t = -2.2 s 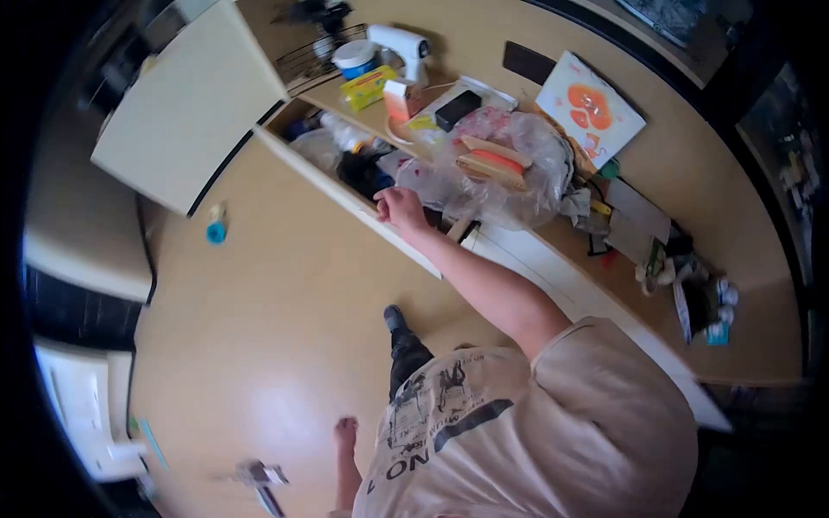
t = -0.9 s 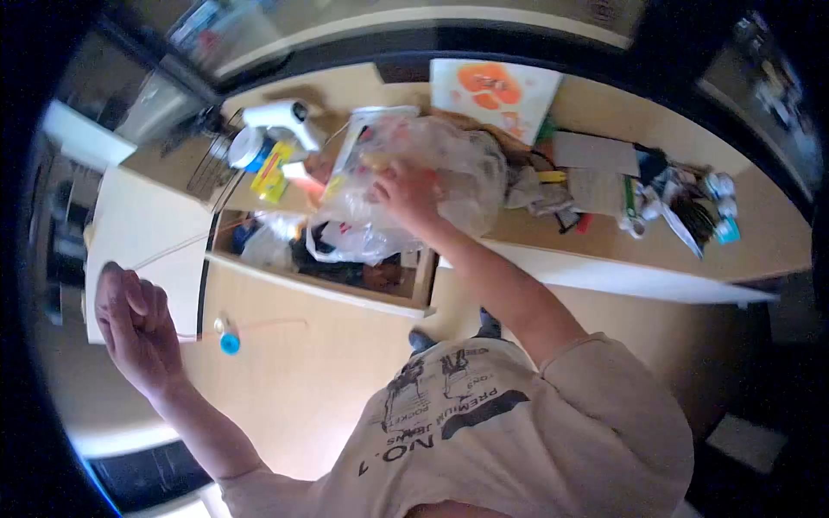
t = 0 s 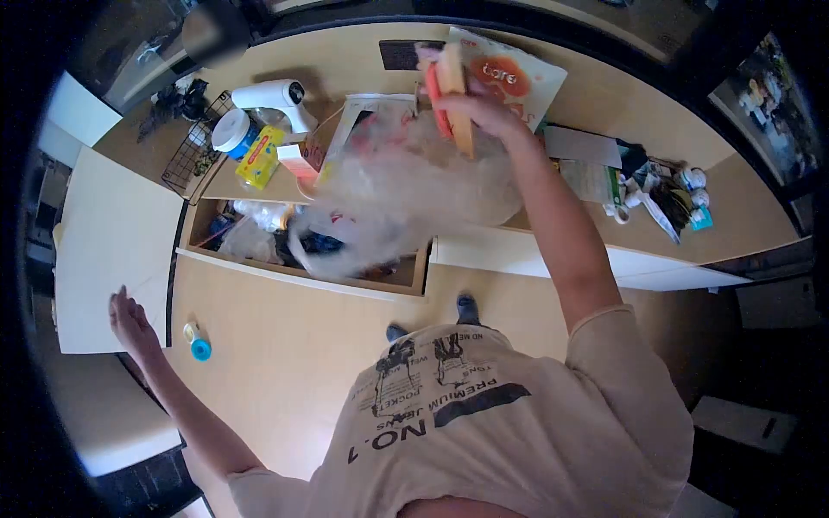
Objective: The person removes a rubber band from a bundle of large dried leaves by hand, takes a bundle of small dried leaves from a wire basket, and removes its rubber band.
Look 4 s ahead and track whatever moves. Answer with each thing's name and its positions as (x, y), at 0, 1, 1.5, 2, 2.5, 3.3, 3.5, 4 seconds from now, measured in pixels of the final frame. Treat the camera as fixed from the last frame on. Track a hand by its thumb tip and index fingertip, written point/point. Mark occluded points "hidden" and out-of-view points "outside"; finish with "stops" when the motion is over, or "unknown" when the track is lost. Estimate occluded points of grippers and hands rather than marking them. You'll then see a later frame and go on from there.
bundle of large dried leaves: (675, 202) (675, 202) (675, 202) (675, 202) (667, 202) (684, 175) (620, 189) (448, 220)
wooden spool of orange string: (449, 98) (425, 152) stops
clear plastic bag with red print: (408, 188) (418, 250) (390, 227) stops
length of orange string: (153, 277) (267, 282) (366, 281) hidden hidden hidden hidden hidden
left hand: (119, 290)/(121, 296) (221, 374)/(233, 374) (335, 282)/(329, 290) (515, 281)/(506, 295) (574, 250)/(566, 265) (575, 228)/(574, 232) (607, 223)/(599, 208) (461, 237)/(458, 227)
right hand: (439, 111)/(425, 72) (374, 195)/(372, 162) (411, 293)/(422, 298) (682, 203)/(685, 194) (677, 198)/(679, 193) (706, 168)/(700, 163) (644, 186)/(637, 176) (482, 209)/(493, 168)

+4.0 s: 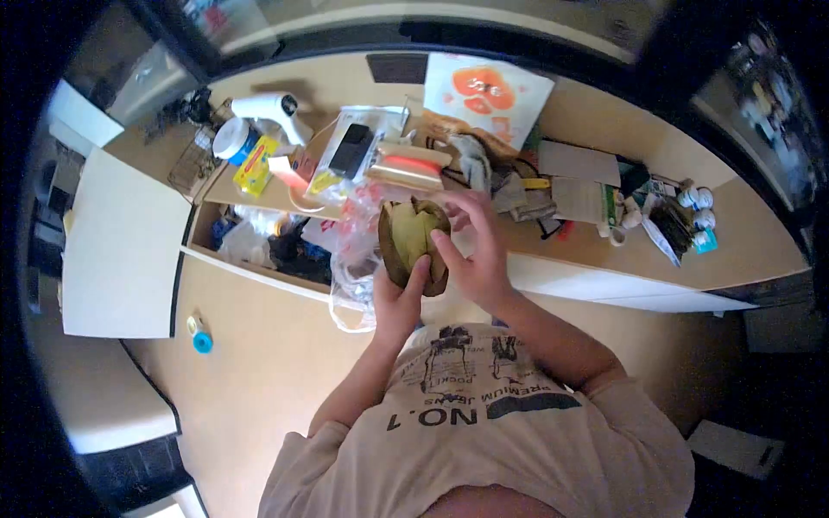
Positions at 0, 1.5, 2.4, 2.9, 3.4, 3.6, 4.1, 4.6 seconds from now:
bundle of large dried leaves: (413, 242) (465, 248) (464, 267) (430, 271) (440, 275) (443, 271) (419, 275) (474, 264)
left hand: (423, 260)/(423, 249) (466, 264)/(450, 252) (482, 286)/(472, 278) (447, 289)/(441, 280) (443, 287)/(442, 283) (432, 284)/(437, 277) (419, 287)/(420, 275) (471, 284)/(474, 280)
right hand: (438, 234)/(452, 192) (519, 228)/(521, 213) (494, 265)/(493, 253) (499, 263)/(492, 256) (486, 273)/(476, 263) (482, 277)/(476, 270) (526, 236)/(527, 230) (489, 278)/(488, 261)

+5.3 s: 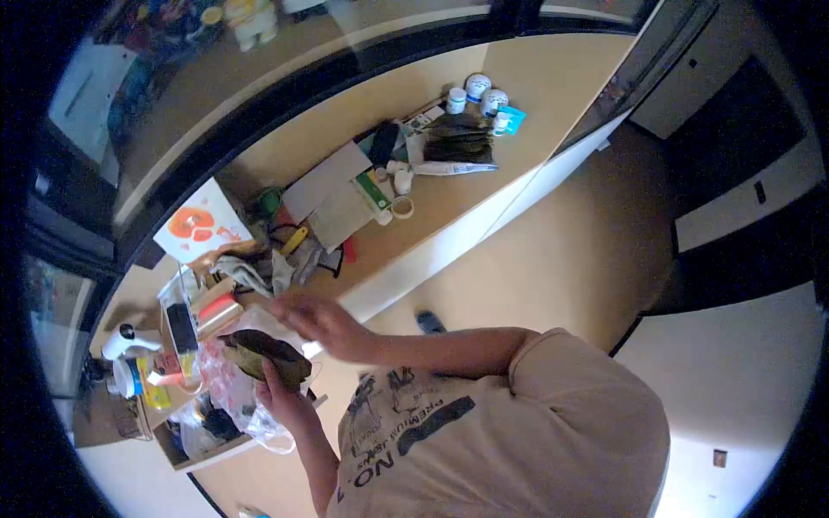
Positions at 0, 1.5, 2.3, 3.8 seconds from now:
bundle of large dried leaves: (268, 356) (209, 469) (222, 486) outside
single large dried leaf: hidden (204, 455) (200, 447) outside
left hand: (263, 365)/(268, 358) (204, 466)/(205, 456) (216, 481)/(222, 473) outside
right hand: (295, 315)/(286, 307) (201, 451)/(198, 448) (190, 447)/(190, 447) outside

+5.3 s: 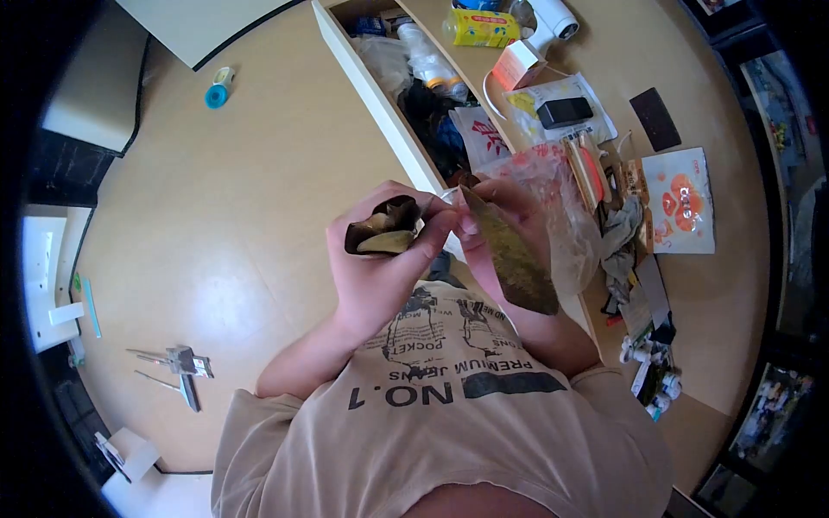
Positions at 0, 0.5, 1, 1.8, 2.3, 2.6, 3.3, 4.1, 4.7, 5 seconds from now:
bundle of large dried leaves: (385, 227) (386, 213) (393, 219) (366, 186) (385, 191) (393, 198) (330, 184) (354, 241) (338, 230) (339, 228)
length of orange string: (448, 197) (442, 205) (461, 215) (479, 255) (450, 231) (437, 197) (430, 180) (424, 185) stops
single large dried leaf: (510, 253) (472, 258) (476, 274) (488, 238) hidden hidden hidden hidden hidden (444, 259)
single large dried leaf: hidden hidden hidden hidden hidden (425, 207) (403, 209) (397, 204) (401, 208) (403, 210)
left hand: (445, 227)/(440, 214) (445, 224)/(443, 214) (454, 235)/(453, 222) (366, 185)/(403, 147) (411, 204)/(406, 176) (434, 222)/(423, 188) (384, 192)/(373, 165) (390, 212)/(390, 186) (387, 211)/(384, 181) (393, 214)/(388, 183)
right hand: (485, 212)/(472, 188) (454, 230)/(461, 202) (482, 217)/(492, 202) (530, 229)/(524, 219) (469, 231)/(463, 221) (454, 210)/(450, 202) (460, 191)/(463, 180) (450, 206)/(462, 204) (442, 218)/(441, 196) (441, 205)/(447, 189)

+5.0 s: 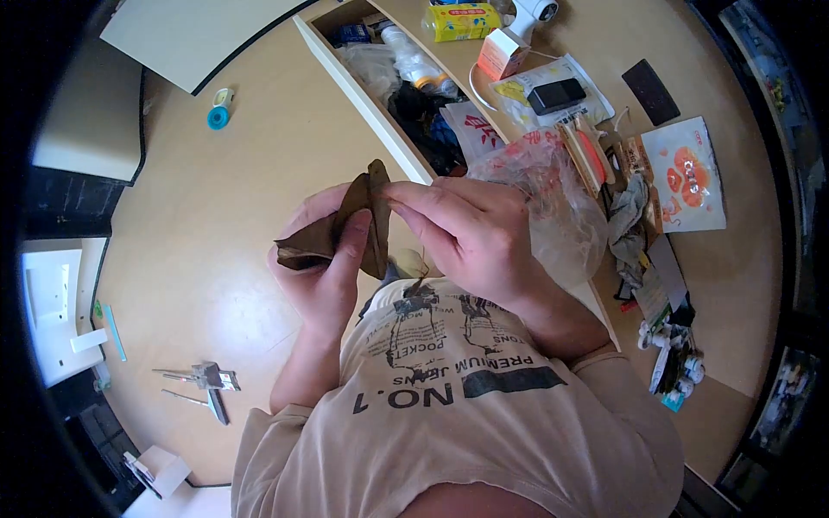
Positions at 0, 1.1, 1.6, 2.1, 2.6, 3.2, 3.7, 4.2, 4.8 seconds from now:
bundle of large dried leaves: (312, 241) (325, 241) (325, 211) (339, 228) (283, 224) (282, 199) (307, 200) (306, 206) (292, 230)
length of orange string: (386, 194) (396, 195) (399, 207) (377, 207) (356, 207) (343, 205) (362, 204) stops
single large dried leaf: (409, 263) hidden (435, 268) (409, 248) (398, 237) (412, 248) (426, 257) hidden hidden
single large dried leaf: (372, 218) (392, 225) (391, 241) (392, 211) (364, 234) (379, 242) hidden hidden hidden
left hand: (363, 222)/(353, 194) (376, 224)/(370, 196) (375, 225)/(365, 194) (363, 225)/(360, 204) (329, 209)/(326, 204) (332, 210)/(325, 195) (320, 199)/(338, 186) (353, 209)/(348, 187) (340, 208)/(336, 192)
right hand: (402, 209)/(404, 193) (409, 214)/(414, 197) (409, 212)/(415, 200) (423, 200)/(405, 165) (402, 209)/(391, 206) (354, 222)/(344, 209) (376, 203)/(368, 198) (381, 201)/(368, 197) (389, 211)/(382, 199)

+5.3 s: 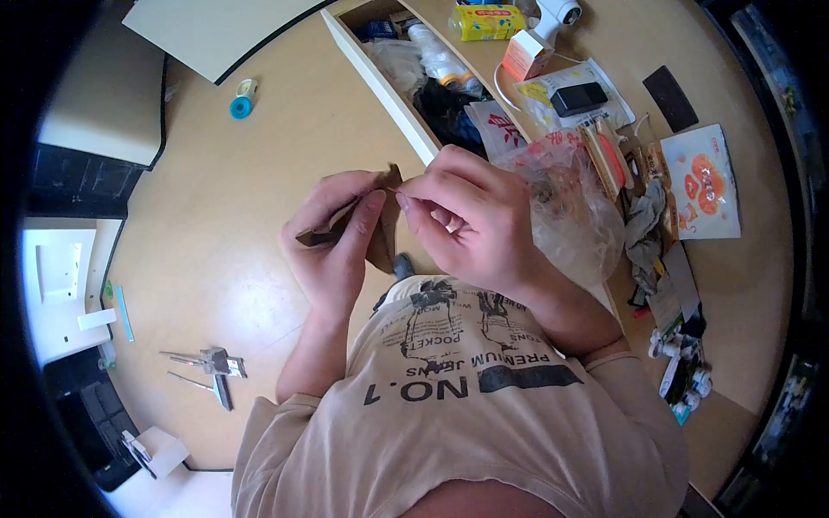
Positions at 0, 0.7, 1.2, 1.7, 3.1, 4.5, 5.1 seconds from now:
bundle of large dried leaves: (326, 229) (323, 213) (328, 224) (301, 202) (282, 191) outside outside
length of orange string: (394, 190) (399, 192) (389, 196) (379, 199) (294, 171) outside hidden
single large dried leaf: (382, 220) (390, 210) (412, 225) (403, 222) hidden hidden hidden
left hand: (375, 199)/(372, 182) (358, 197)/(362, 179) (381, 209)/(373, 198) (350, 192)/(346, 186) (279, 187)/(279, 178) (339, 2)/outside outside
right hand: (413, 206)/(418, 199) (417, 196)/(415, 185) (424, 214)/(410, 190) (432, 189)/(409, 172) (309, 183)/(308, 172) outside outside

